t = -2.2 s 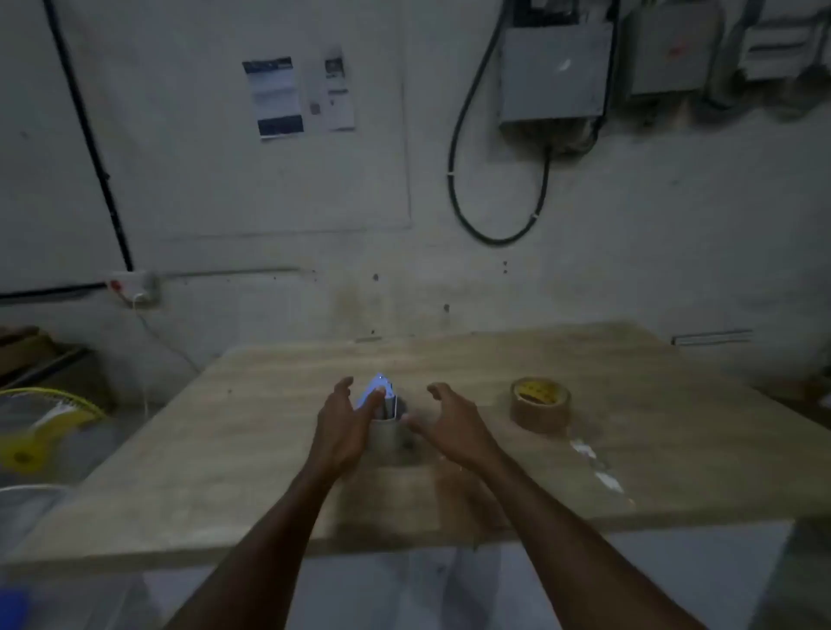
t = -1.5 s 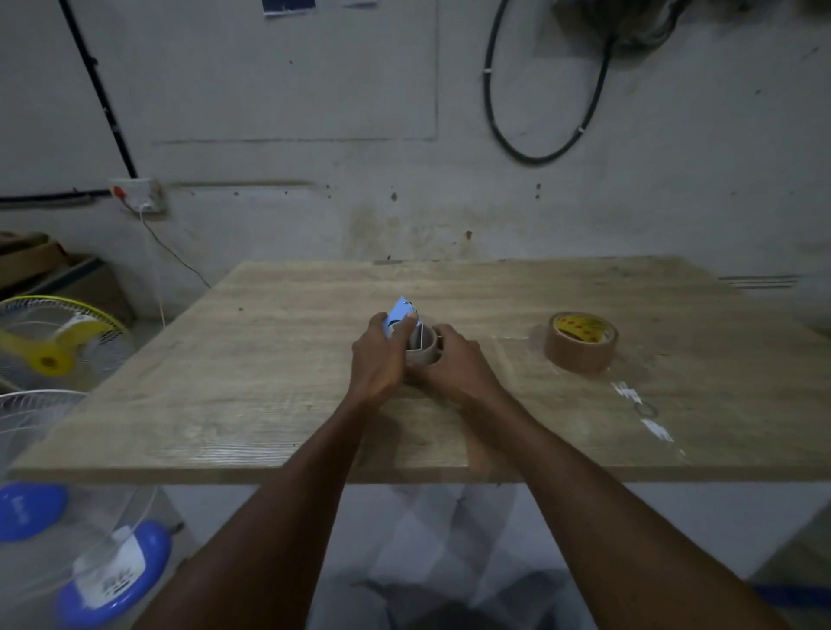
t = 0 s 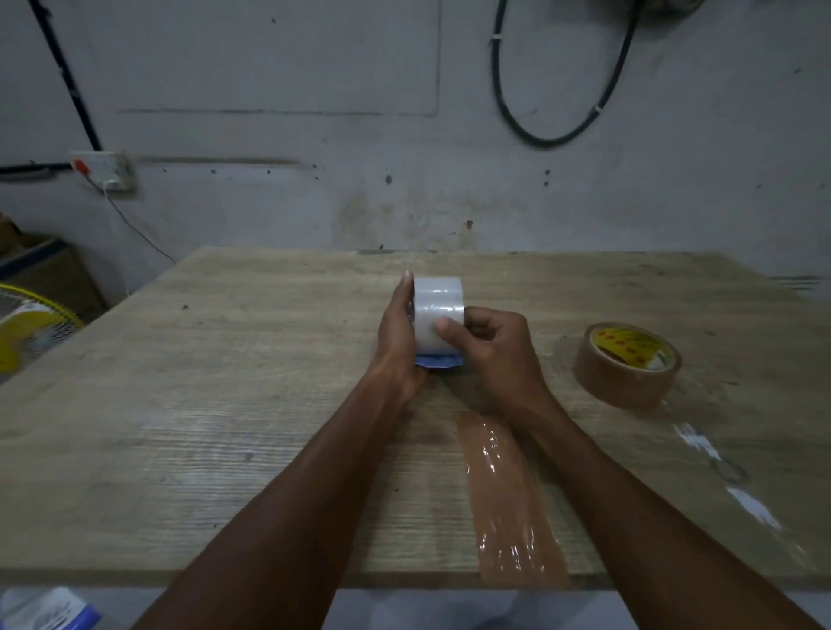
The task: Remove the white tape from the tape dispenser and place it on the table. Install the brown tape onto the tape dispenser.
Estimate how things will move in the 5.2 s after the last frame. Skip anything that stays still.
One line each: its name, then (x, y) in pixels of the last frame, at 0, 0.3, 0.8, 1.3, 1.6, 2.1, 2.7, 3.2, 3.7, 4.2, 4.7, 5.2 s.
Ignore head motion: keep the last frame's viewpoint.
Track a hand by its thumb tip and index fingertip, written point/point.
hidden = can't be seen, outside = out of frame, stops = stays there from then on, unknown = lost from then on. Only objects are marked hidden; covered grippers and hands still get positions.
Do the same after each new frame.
blue tape dispenser: (436, 353) (440, 355) (444, 347) (433, 336) (425, 321) (421, 316) (428, 319) (460, 321) (490, 329) (481, 325) (469, 322) (464, 321)
white tape roll: (439, 313) (444, 309) (446, 303) (455, 296) (475, 292) (500, 266) (539, 241) (748, 222) (791, 308) (758, 341) (767, 341) (767, 341)
left hand: (414, 275)/(453, 297) (414, 276)/(456, 295) (423, 277)/(456, 290) (412, 278)/(449, 290) (397, 279)/(437, 289) (390, 282)/(437, 289) (406, 277)/(448, 281) (449, 273)/(481, 279) (484, 286)/(521, 298) (474, 285)/(507, 289) (460, 277)/(486, 282) (451, 274)/(481, 287)
right hand: (437, 321)/(433, 316) (444, 306)/(438, 305) (458, 290)/(479, 267) (447, 311)/(471, 253) (472, 296)/(490, 252) (530, 267)/(505, 256) (542, 251)/(535, 252) (747, 223)/(756, 241) (761, 301)/outside (713, 321)/(769, 328) (609, 335)/(622, 287) (582, 355)/(626, 353)

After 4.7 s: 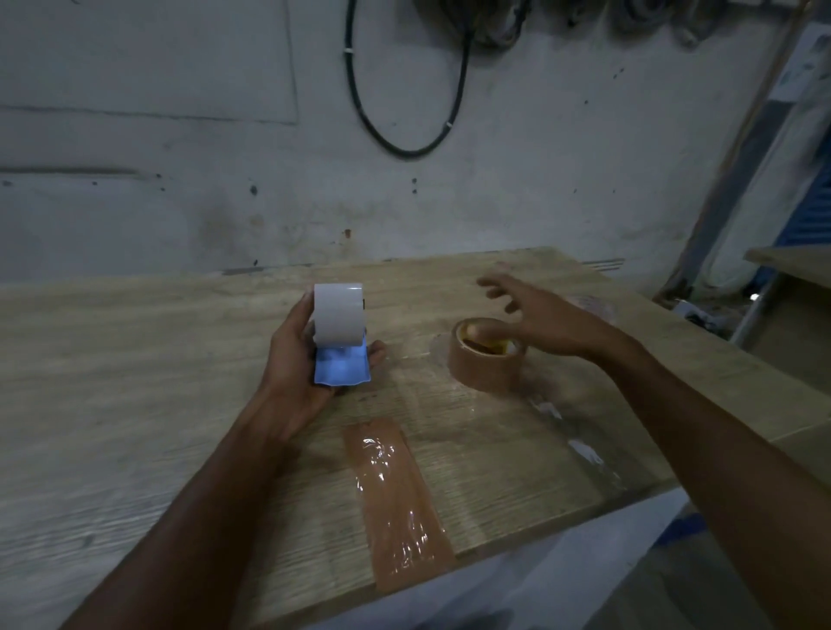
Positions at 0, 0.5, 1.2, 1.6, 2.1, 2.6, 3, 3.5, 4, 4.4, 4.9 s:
blue tape dispenser: (340, 336) (340, 334) (307, 328) (317, 336) (316, 340) (313, 344) (311, 345) (308, 350) (309, 353) (307, 348) (313, 346)
brown tape roll: (487, 353) (480, 352) (396, 298) (364, 297) (355, 310) (335, 326) (328, 322) (324, 337) (322, 340) (324, 340) (331, 339)
left hand: (323, 293)/(355, 294) (319, 289)/(353, 298) (284, 282)/(320, 290) (288, 290)/(326, 299) (289, 300)/(319, 299) (282, 288)/(326, 300) (273, 291)/(315, 303) (281, 291)/(321, 311) (282, 297)/(330, 315) (280, 291)/(325, 311) (291, 284)/(337, 303)
right hand: (468, 330)/(476, 285) (450, 351)/(487, 342) (403, 300)/(417, 264) (377, 301)/(375, 274) (371, 306)/(355, 292) (360, 320)/(339, 305) (355, 315)/(343, 309) (328, 353)/(321, 342) (319, 355)/(318, 346) (322, 347)/(317, 340) (348, 302)/(356, 275)

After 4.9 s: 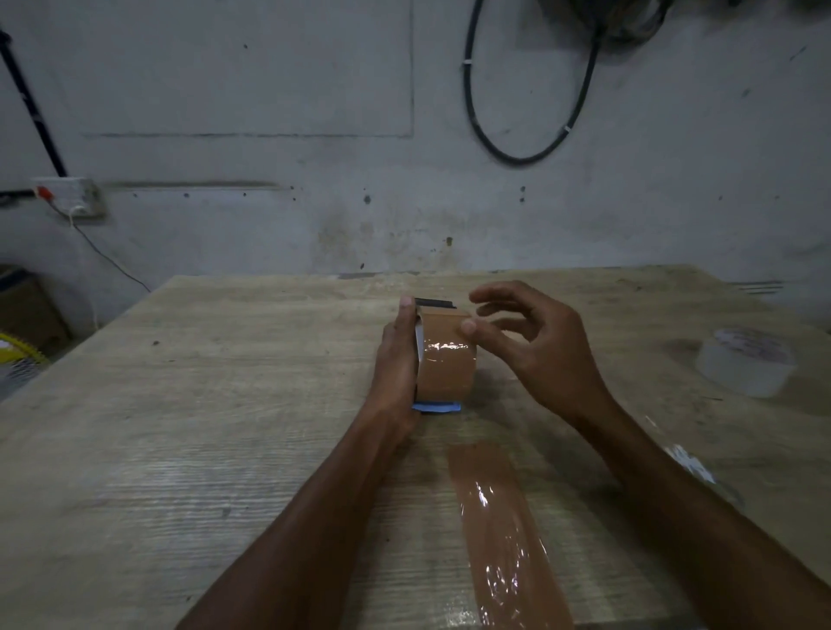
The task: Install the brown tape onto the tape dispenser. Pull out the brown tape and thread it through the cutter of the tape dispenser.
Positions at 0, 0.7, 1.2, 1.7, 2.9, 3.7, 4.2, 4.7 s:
blue tape dispenser: (423, 359) (423, 358) (423, 358) (425, 357) (474, 380) (469, 451) stops
brown tape roll: (447, 356) (448, 355) (448, 356) (442, 352) (446, 364) (429, 404) stops
left hand: (408, 295)/(449, 317) (412, 296)/(448, 315) (411, 296)/(444, 316) (414, 292)/(445, 314) (441, 319)/(472, 326) (430, 321)/(462, 367) (435, 322)/(458, 364) (438, 332)/(456, 360)
right hand: (466, 320)/(475, 291) (453, 305)/(455, 292) (453, 302)/(455, 297) (488, 301)/(474, 291) (525, 347)/(520, 363) (464, 364)/(447, 330) (464, 350)/(453, 339) (467, 351)/(463, 355)

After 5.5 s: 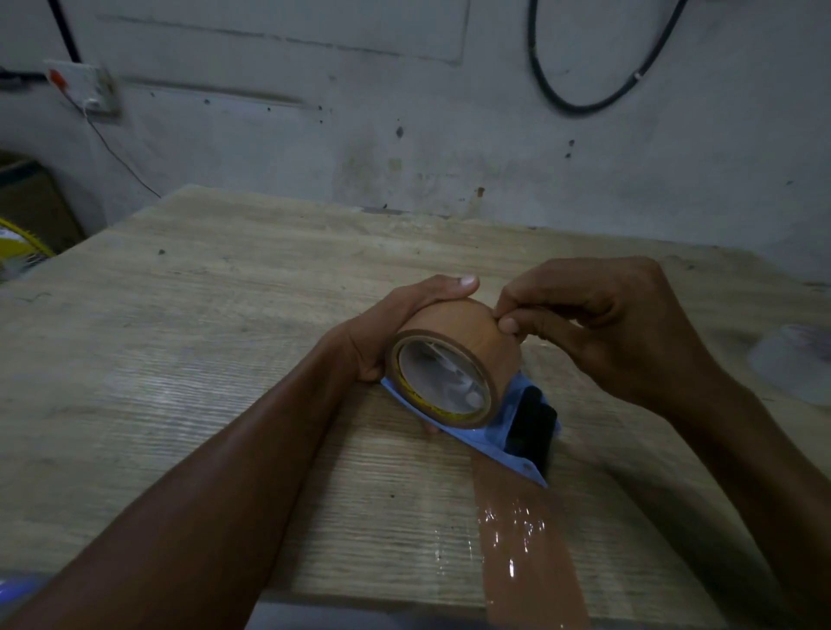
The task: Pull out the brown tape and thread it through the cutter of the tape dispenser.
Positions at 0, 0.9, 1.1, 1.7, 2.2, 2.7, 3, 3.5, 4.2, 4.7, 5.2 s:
blue tape dispenser: (493, 416) (494, 413) (496, 413) (496, 414) (494, 415) (495, 413) (496, 413) (521, 414) (514, 406) stops
brown tape roll: (453, 364) (453, 362) (455, 362) (454, 362) (453, 363) (453, 362) (454, 362) (482, 360) stops
left hand: (476, 279)/(483, 309) (475, 278)/(482, 304) (477, 279)/(480, 305) (478, 279)/(485, 307) (473, 277)/(480, 305) (470, 279)/(478, 311) (472, 283)/(482, 314) (497, 271)/(466, 327) (500, 281)/(495, 321) (496, 281)/(499, 315) (500, 283)/(492, 320)
right hand: (502, 316)/(492, 308) (511, 304)/(522, 277) (520, 303)/(521, 293) (513, 309)/(495, 295) (499, 316)/(490, 318) (509, 318)/(505, 304) (508, 315)/(499, 299) (527, 318)/(520, 303) (530, 319)/(530, 291) (515, 307)/(502, 293) (533, 321)/(527, 308)

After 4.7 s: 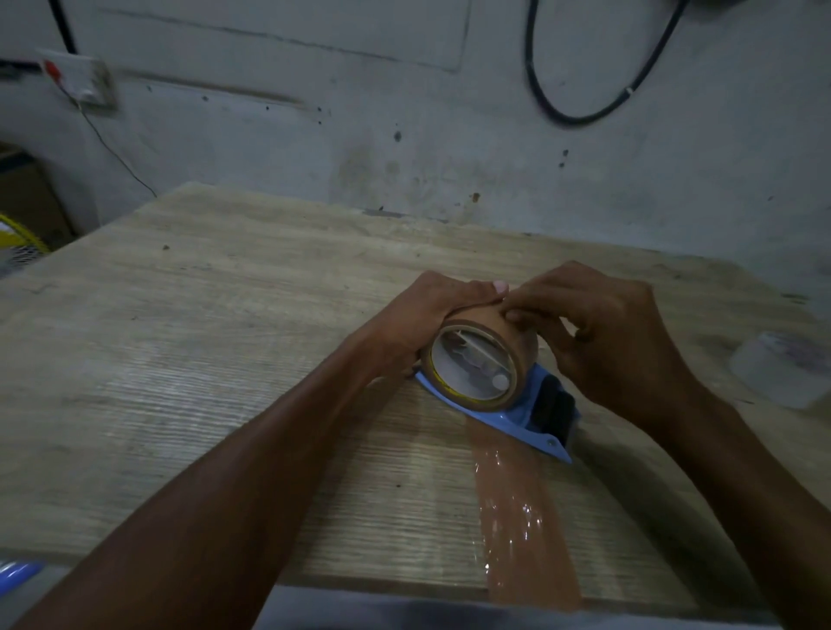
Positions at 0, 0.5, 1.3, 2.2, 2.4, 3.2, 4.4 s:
blue tape dispenser: (514, 403) (514, 405) (521, 387) (496, 372) (499, 366) (459, 303) (462, 307)
brown tape roll: (479, 357) (480, 358) (492, 356) (515, 334) (517, 325) (487, 317) (491, 328)
left hand: (498, 284)/(501, 317) (503, 286)/(494, 321) (501, 282)/(494, 330) (475, 268)/(494, 302) (476, 273)/(489, 298) (460, 237)/(504, 278) (473, 249)/(510, 294)
right hand: (518, 309)/(506, 296) (535, 323)/(528, 310) (574, 324)/(564, 314) (516, 355)/(515, 338) (529, 358)/(534, 336) (541, 277)/(522, 250) (532, 265)/(537, 240)

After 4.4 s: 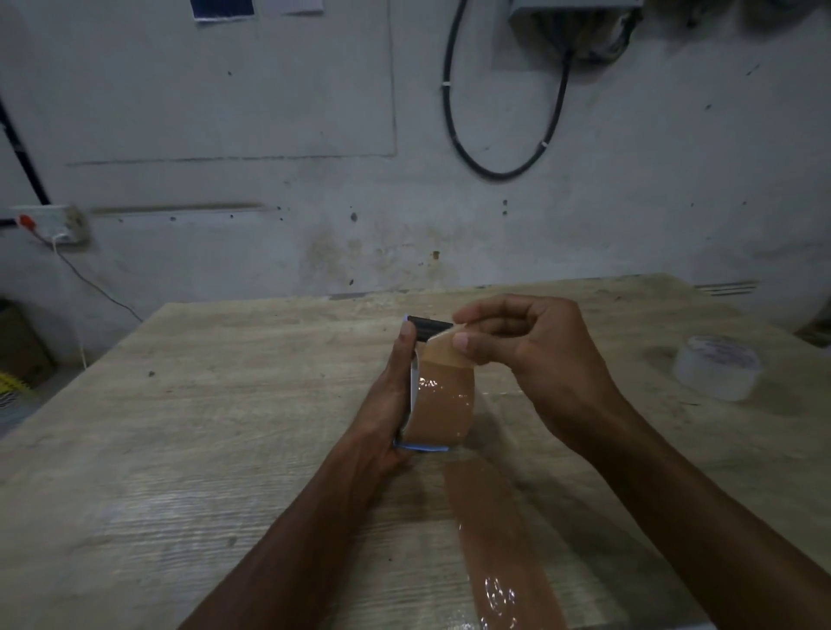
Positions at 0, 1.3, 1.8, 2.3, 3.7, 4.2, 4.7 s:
brown tape roll: (443, 395) (460, 420) (458, 420) (445, 423) (448, 429) (438, 428) (444, 434)
left hand: (416, 330)/(458, 359) (451, 366)/(447, 363) (453, 368)/(449, 359) (447, 378)/(450, 358) (448, 374)/(447, 345) (460, 373)/(454, 360) (456, 377)/(455, 367)
right hand: (459, 340)/(459, 318) (477, 329)/(460, 317) (461, 316)/(459, 325) (469, 349)/(472, 349) (464, 339)/(465, 333) (458, 338)/(456, 335) (454, 335)/(454, 328)

